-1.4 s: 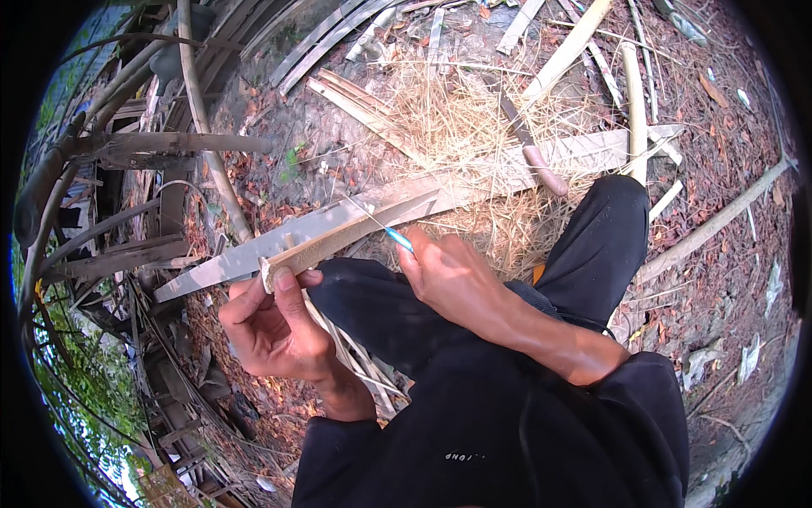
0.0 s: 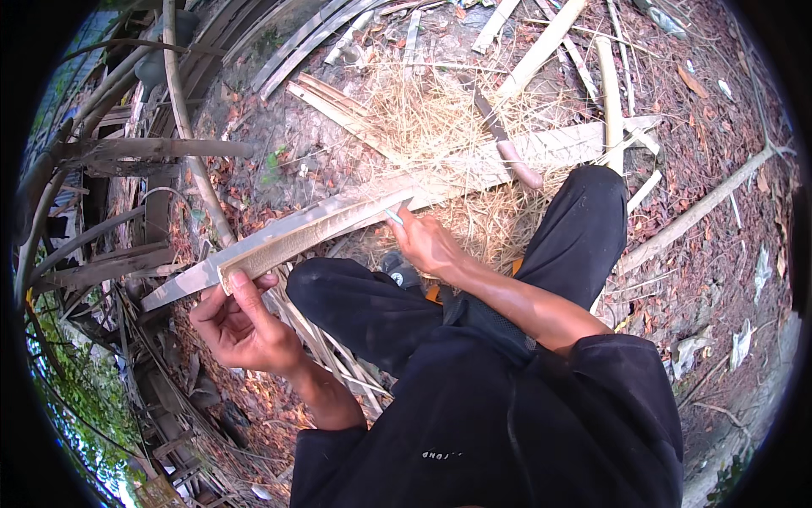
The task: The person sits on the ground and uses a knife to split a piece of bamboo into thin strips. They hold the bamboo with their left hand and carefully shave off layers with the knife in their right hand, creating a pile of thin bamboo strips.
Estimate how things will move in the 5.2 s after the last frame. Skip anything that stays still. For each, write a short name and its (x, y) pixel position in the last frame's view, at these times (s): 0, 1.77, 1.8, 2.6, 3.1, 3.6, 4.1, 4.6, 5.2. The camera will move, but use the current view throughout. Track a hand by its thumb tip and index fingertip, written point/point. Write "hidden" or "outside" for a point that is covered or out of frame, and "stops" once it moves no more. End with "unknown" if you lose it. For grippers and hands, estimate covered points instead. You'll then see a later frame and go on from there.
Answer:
long flat bamboo strip: (324, 229) (309, 244) (308, 245) (308, 246) (321, 254) (312, 257) (309, 259) (308, 266) (307, 271)
blue utility knife: (390, 215) (376, 218) (373, 219) (384, 217) (417, 213) (416, 214) (428, 206) (421, 209) (418, 208)
left hand: (235, 275)/(231, 289) (222, 311)/(211, 297) (221, 314)/(211, 299) (226, 322)/(217, 308) (245, 318)/(232, 300) (239, 327)/(225, 311) (225, 334)/(218, 322) (226, 341)/(222, 331) (228, 349)/(223, 337)
right hand: (396, 222)/(406, 220) (388, 231)/(398, 227) (384, 233)/(394, 228) (391, 225)/(399, 222) (414, 217)/(427, 216) (417, 220)/(429, 217) (432, 220)/(441, 213) (421, 213)/(431, 209) (424, 219)/(428, 209)

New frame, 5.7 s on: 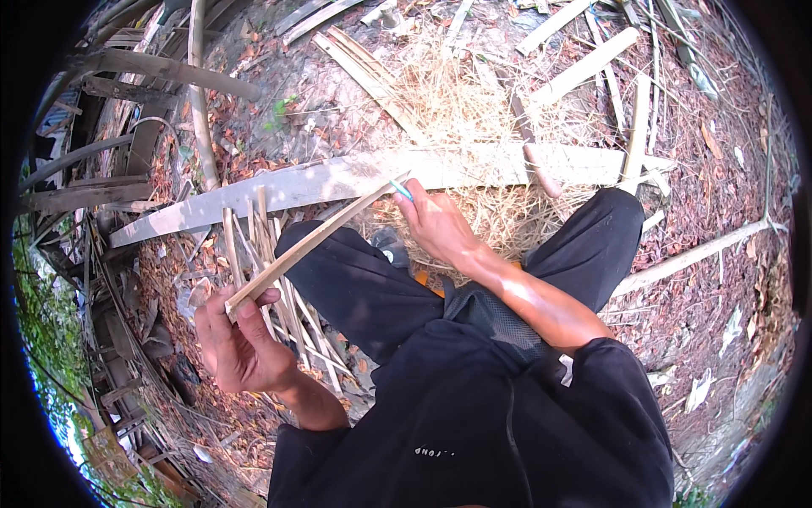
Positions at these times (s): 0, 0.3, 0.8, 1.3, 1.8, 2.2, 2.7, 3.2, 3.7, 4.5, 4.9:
blue utility knife: (397, 187) (419, 194) (394, 203) (419, 201) (408, 198) (433, 192) (419, 190) (423, 192) (413, 181) (431, 190) (385, 199)
left hand: (234, 301)/(221, 282) (236, 300)/(223, 277) (234, 294)/(225, 272) (238, 289)/(220, 266) (231, 291)/(218, 268) (236, 284)/(223, 262) (233, 287)/(224, 267) (232, 292)/(217, 268) (240, 306)/(221, 287) (246, 303)/(226, 284) (257, 282)/(239, 262)
right hand: (400, 199)/(409, 198) (419, 200)/(426, 197) (400, 212)/(411, 214) (422, 205)/(430, 201) (416, 207)/(425, 205) (434, 191)/(440, 190) (420, 194)/(430, 198) (424, 196)/(435, 197) (414, 191)/(425, 191) (429, 191)/(441, 191) (388, 222)/(396, 211)

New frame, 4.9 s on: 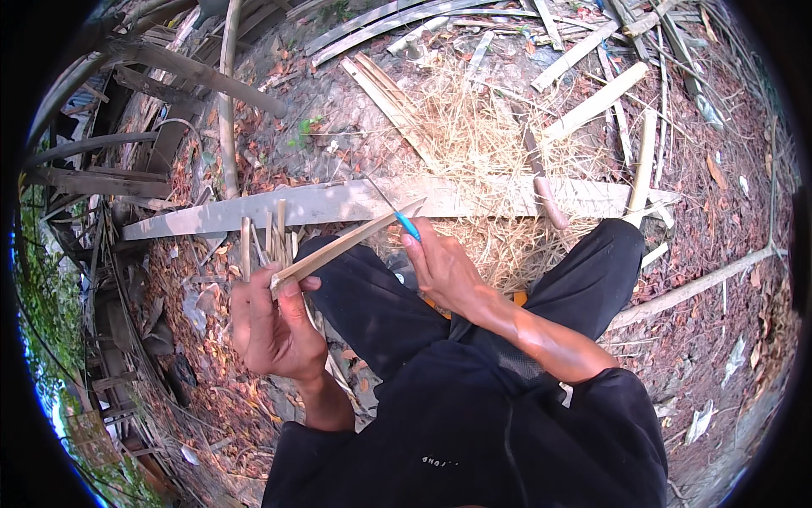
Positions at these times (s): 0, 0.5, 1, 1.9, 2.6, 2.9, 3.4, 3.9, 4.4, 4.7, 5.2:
long flat bamboo strip: (349, 240) (372, 228) (361, 239) (361, 238) (370, 239) (366, 231) (367, 229) (365, 232) (358, 240) stops
blue utility knife: (403, 220) (442, 219) (420, 212) (399, 246) (434, 228) (403, 221) (422, 218) (443, 221) (430, 213) (436, 221) (450, 218)
left hand: (284, 278)/(270, 258) (298, 252)/(287, 229) (287, 281)/(275, 258) (285, 290)/(276, 269) (282, 291)/(272, 270) (273, 280)/(257, 259) (267, 283)/(254, 266) (259, 286)/(245, 265) (258, 290)/(252, 275) (255, 294)/(246, 274) (271, 292)/(264, 276)
right hand: (405, 241)/(412, 232) (442, 229)/(448, 225) (425, 227)/(432, 221) (410, 266)/(421, 255) (426, 246)/(435, 240) (413, 235)/(421, 232) (430, 230)/(438, 228) (441, 228)/(449, 227) (436, 220)/(445, 225) (438, 228)/(448, 227) (451, 221)/(460, 226)

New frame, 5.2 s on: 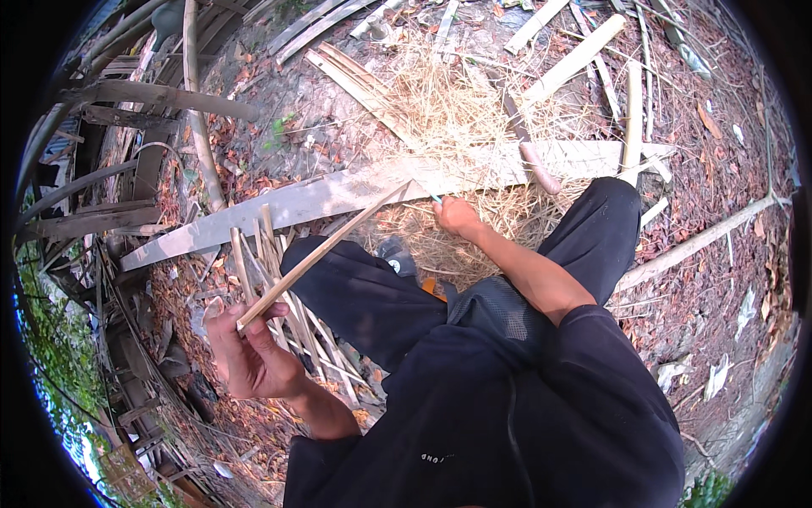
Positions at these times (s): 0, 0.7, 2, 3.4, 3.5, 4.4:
blue utility knife: (434, 198) (375, 255) (385, 215) (404, 197) (396, 207) (425, 201)
left hand: (248, 315)/(240, 300) (261, 306)/(250, 290) (233, 300)/(221, 282) (220, 319)/(194, 304) (220, 319)/(194, 303) (229, 325)/(208, 304)
right hand: (436, 202)/(446, 205) (384, 274)/(398, 267) (398, 226)/(400, 222) (414, 206)/(424, 218) (404, 216)/(417, 226) (423, 207)/(435, 209)

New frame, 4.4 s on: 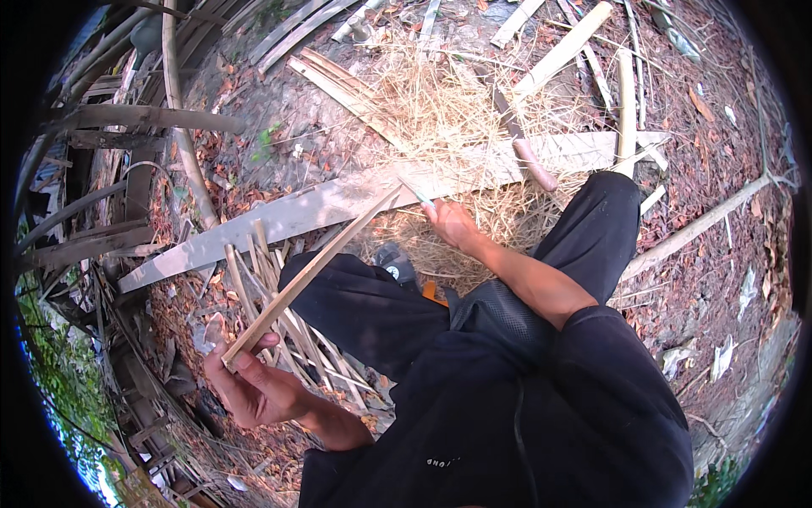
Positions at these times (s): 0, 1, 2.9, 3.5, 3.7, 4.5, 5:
long flat bamboo strip: (318, 262) (346, 317) (268, 246) (265, 271) (258, 278) (278, 250) (276, 273)
blue utility knife: (425, 202) (449, 196) (466, 179) (490, 179) (493, 179) (393, 60) (442, 164)
left hand: (231, 355)/(208, 334) (308, 409)/(287, 355) (175, 376)/(169, 349) (254, 387)/(266, 381) (261, 396)/(271, 390) (215, 366)/(217, 353) (163, 393)/(160, 383)
right hand: (423, 209)/(436, 210) (449, 197)/(461, 202) (466, 187)/(471, 214) (489, 181)/(497, 204) (489, 183)/(498, 206) (354, 103)/(355, 136) (436, 171)/(448, 177)

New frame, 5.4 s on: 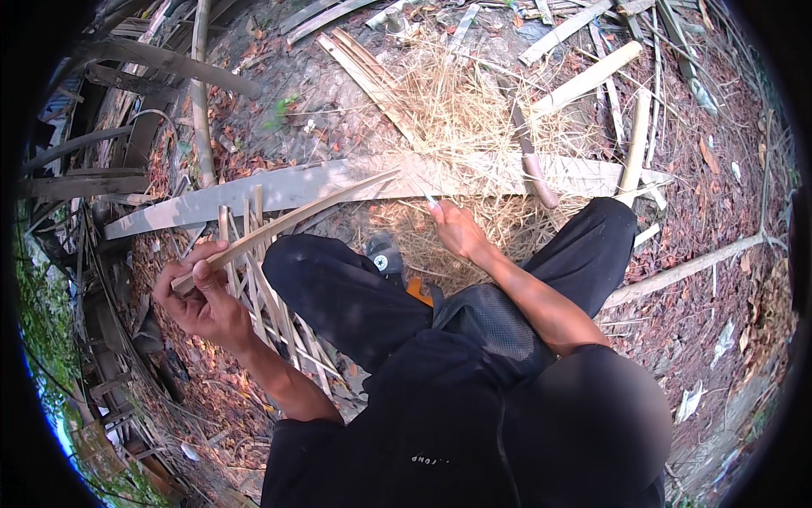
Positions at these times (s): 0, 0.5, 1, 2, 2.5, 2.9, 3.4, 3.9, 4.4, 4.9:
long flat bamboo strip: (292, 218) (303, 225) (297, 227) (283, 236) (279, 256) (291, 263) (300, 265) (293, 267) (293, 263) (292, 256)
blue utility knife: (430, 201) (420, 193) (423, 197) (417, 195) (422, 186) (416, 188) (433, 194) (343, 249) (345, 253) (366, 202)
left hand: (198, 262)/(185, 262) (202, 287)/(192, 290) (196, 278)/(189, 284) (193, 269)/(191, 269) (205, 288)/(202, 288) (220, 305)/(212, 306) (243, 319)/(230, 318) (254, 316)/(239, 312) (252, 293)/(240, 296) (241, 289)/(230, 289)
right hand: (433, 203)/(441, 211) (420, 202)/(432, 203) (426, 205)/(437, 206) (417, 203)/(431, 208) (417, 194)/(430, 199) (416, 198)/(430, 204) (428, 202)/(443, 211) (349, 265)/(375, 266) (351, 270)/(371, 263) (369, 216)/(390, 225)

